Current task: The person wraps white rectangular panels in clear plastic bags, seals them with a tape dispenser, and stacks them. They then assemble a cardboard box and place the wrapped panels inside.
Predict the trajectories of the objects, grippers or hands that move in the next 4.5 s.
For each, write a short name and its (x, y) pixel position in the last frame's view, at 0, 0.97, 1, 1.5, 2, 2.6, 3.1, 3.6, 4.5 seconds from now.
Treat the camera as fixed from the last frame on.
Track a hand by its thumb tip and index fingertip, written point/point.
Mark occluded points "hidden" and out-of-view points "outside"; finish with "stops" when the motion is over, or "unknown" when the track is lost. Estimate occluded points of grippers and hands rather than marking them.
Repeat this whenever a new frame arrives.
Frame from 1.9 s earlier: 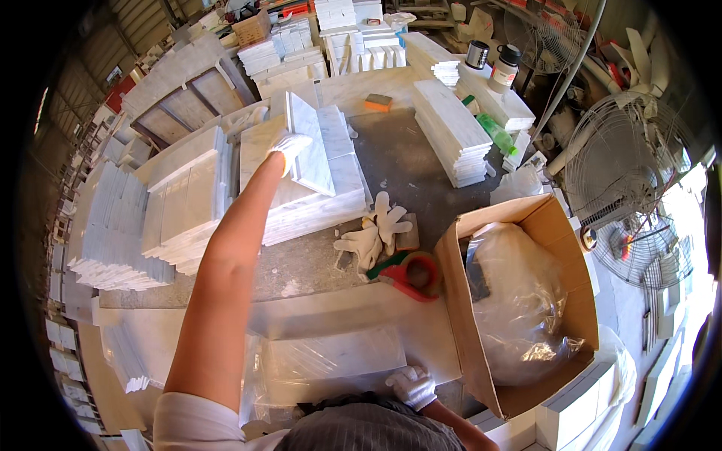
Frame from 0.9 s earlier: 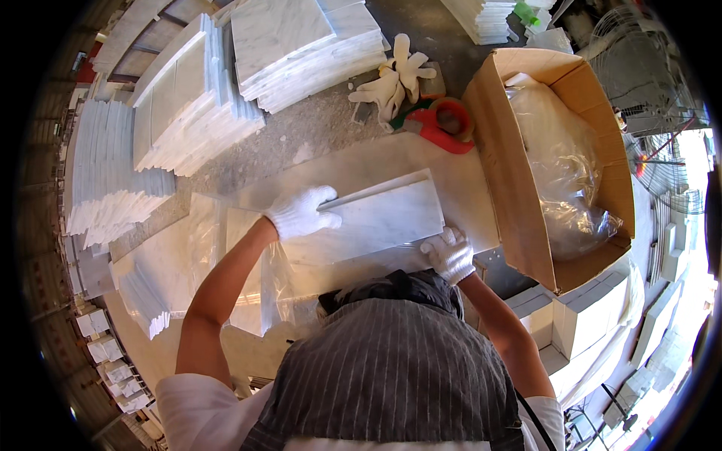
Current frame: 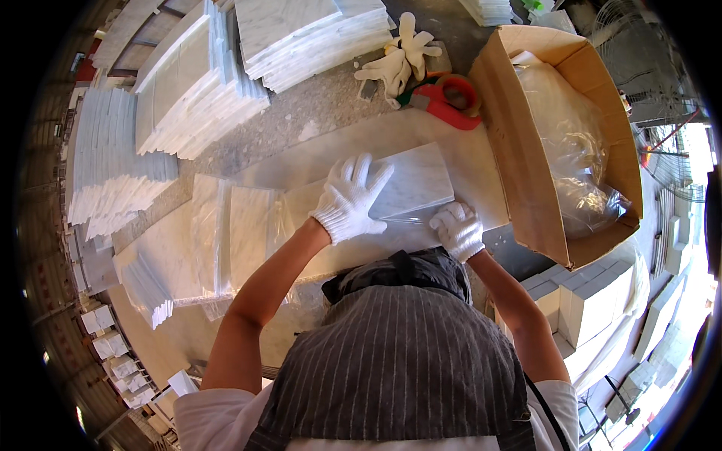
white marble panel: (372, 189) (369, 194) (371, 194) (371, 194) (371, 194) (363, 196) (378, 192) (382, 172) (336, 143)
white marble panel under clear plastic: hidden hidden hidden hidden hidden hidden hidden (358, 173) (318, 157)
clear plastic wrap: (400, 225) (399, 228) (398, 227) (382, 220) (380, 216) (367, 214) (380, 207) (378, 195) (333, 173)
left hand: (379, 222)/(390, 166) (379, 218)/(378, 162) (378, 216)/(368, 160) (304, 243)/(301, 235) (350, 234)/(345, 212) (322, 204)/(296, 184) (321, 196)/(293, 189) (333, 152)/(319, 149) (296, 133)/(287, 133)
right hand: (438, 223)/(438, 223) (443, 222)/(442, 223) (444, 223)/(443, 223) (448, 167)/(449, 166) (434, 155)/(446, 157) (423, 176)/(433, 144) (435, 171)/(458, 162) (449, 171)/(468, 176) (401, 120)/(420, 124)

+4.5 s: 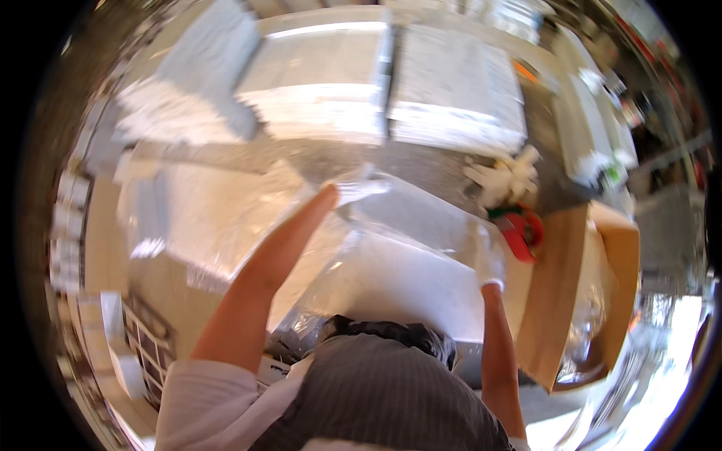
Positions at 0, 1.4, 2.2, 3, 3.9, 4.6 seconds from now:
clear plastic wrap: (406, 240) hidden hidden (397, 258) stops
white cardboard box with brown interior: hidden (253, 428) outside (158, 420) (116, 272) (92, 283)
left hand: (397, 190)/(380, 178) (319, 440)/(327, 444) outside outside (124, 314)/(122, 270) (93, 255)/(73, 225)
right hand: (481, 228)/(486, 235) (320, 388)/(326, 386) (245, 417)/(256, 419) (200, 423)/(202, 408) (77, 244)/(95, 202) (100, 316)/(93, 306)

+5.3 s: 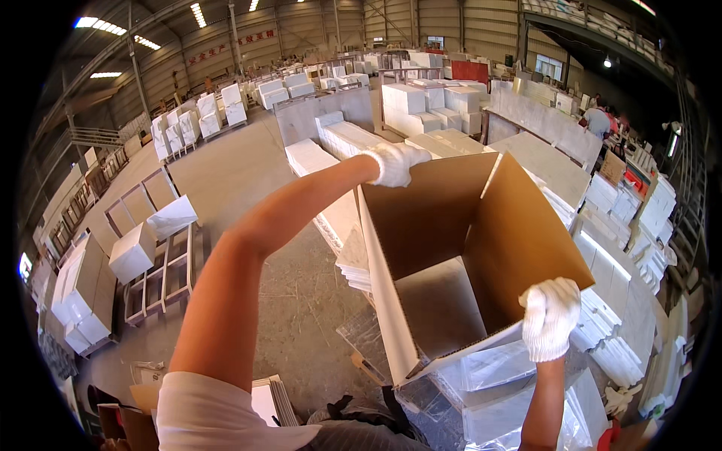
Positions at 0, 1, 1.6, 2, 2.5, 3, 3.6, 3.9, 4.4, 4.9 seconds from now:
white cardboard box with brown interior: (463, 265) (466, 277) (464, 289) (462, 291) (449, 287) (449, 300) (445, 300) (427, 292) (380, 277) (381, 278)
red tape dispenser: (609, 436) (609, 436) (609, 436) (609, 436) (609, 436) (609, 436) (609, 436) (609, 436) (609, 436) (595, 450)
left hand: (406, 180)/(423, 164) (425, 213)/(448, 203) (442, 293)/(453, 282) (415, 214)/(416, 213) (439, 211)/(436, 198) (463, 221)/(455, 205) (453, 220)/(447, 207) (446, 215)/(441, 200) (402, 196)/(410, 183) (408, 200)/(409, 191)
right hand: (525, 290)/(534, 310) (493, 248)/(500, 236) (467, 268)/(472, 253) (462, 268)/(470, 252) (536, 297)/(528, 274) (484, 327)/(502, 306) (480, 316)/(493, 304) (515, 351)/(542, 334) (602, 447)/(620, 439) outside

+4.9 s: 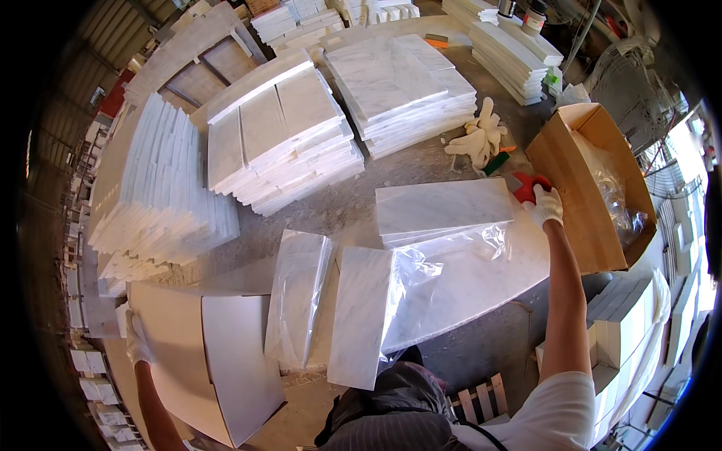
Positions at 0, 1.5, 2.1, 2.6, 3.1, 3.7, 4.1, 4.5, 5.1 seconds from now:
white cardboard box with brown interior: (203, 355) (210, 348) (151, 369) (151, 369) (151, 369) (171, 357) (150, 375) (179, 374) (188, 370)
red tape dispenser: (527, 187) (154, 398) (158, 383) (156, 386) (132, 379) (133, 379) (117, 387) (130, 393) (288, 401)
left hand: (133, 318)/(129, 307) (142, 312)/(141, 316) (113, 359)/(127, 340) (142, 362)/(151, 361) (120, 323)/(125, 324) (172, 347)/(182, 343) (117, 327)/(132, 318) (135, 310)/(138, 307) (133, 314)/(131, 306)
right hand: (526, 205)/(537, 192) (193, 421)/(174, 385) (196, 410)/(184, 363) (193, 415)/(188, 377) (165, 398)/(173, 369) (166, 397)/(178, 369) (155, 395)/(166, 368) (152, 392)/(173, 365) (324, 405)/(338, 382)

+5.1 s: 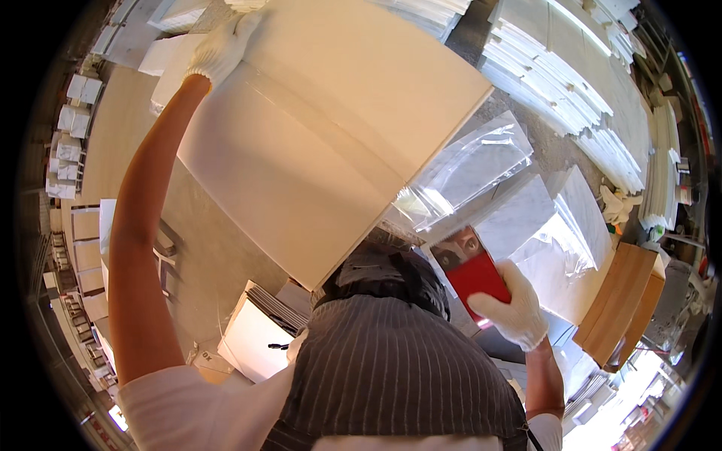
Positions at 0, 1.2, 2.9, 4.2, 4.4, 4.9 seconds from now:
white cardboard box with brown interior: (333, 135) (320, 111) (239, 159) (243, 121) (223, 138) (241, 187)
red tape dispenser: (470, 274) (569, 296) stops
left hand: (254, 17)/(248, 12) (244, 29)/(234, 31) (188, 203)/(209, 178) (200, 202)/(193, 137) (244, 222)/(247, 197) (258, 265)/(256, 250)
right hand: (471, 296)/(483, 278) (558, 290)/(572, 299) (412, 38)/(415, 46) (423, 65)/(410, 59) (431, 69)/(420, 67) (419, 90)/(409, 82)

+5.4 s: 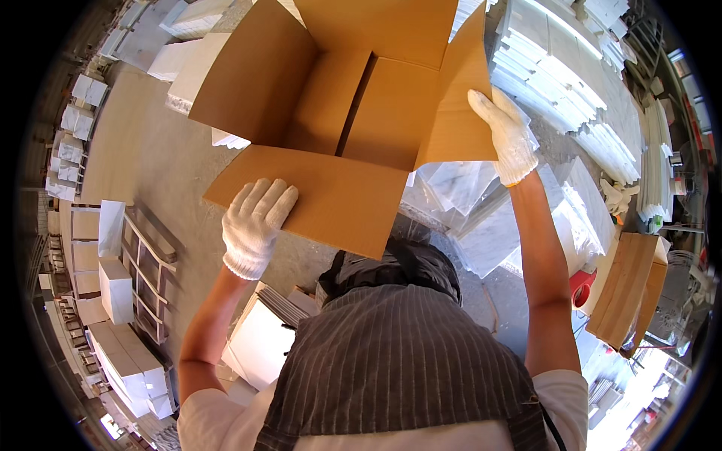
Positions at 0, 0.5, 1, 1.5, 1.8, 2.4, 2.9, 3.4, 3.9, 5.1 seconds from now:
white cardboard box with brown interior: (355, 113) (341, 106) (336, 106) (338, 97) (331, 89) (324, 69) (359, 89) stops
stack of narrow marble panels: (229, 135) (229, 135) (235, 111) (242, 102) (225, 120) (199, 124) (199, 124) (199, 124) (199, 124) hidden
plastic-wrapped marble panel bundle: (500, 229) (500, 229) (500, 229) (500, 229) (500, 229) (500, 229) (500, 229) (500, 229) (501, 220) (487, 211)
left hand: (282, 213)/(291, 193) (290, 212)/(300, 194) (268, 164)/(266, 153) (257, 141)/(260, 130) (229, 151)/(232, 143) (249, 105)/(258, 75) (262, 120)/(259, 104) (343, 197)/(349, 169) (464, 254)/(456, 246) (463, 275)/(466, 269)
right hand: (476, 94)/(464, 84) (473, 93)/(464, 85) (486, 109)/(481, 100) (488, 112)/(485, 106) (472, 109)/(470, 105) (448, 91)/(448, 100) (470, 140)/(473, 134) (558, 176)/(573, 173) (531, 162)/(540, 157) (564, 230)/(565, 223)

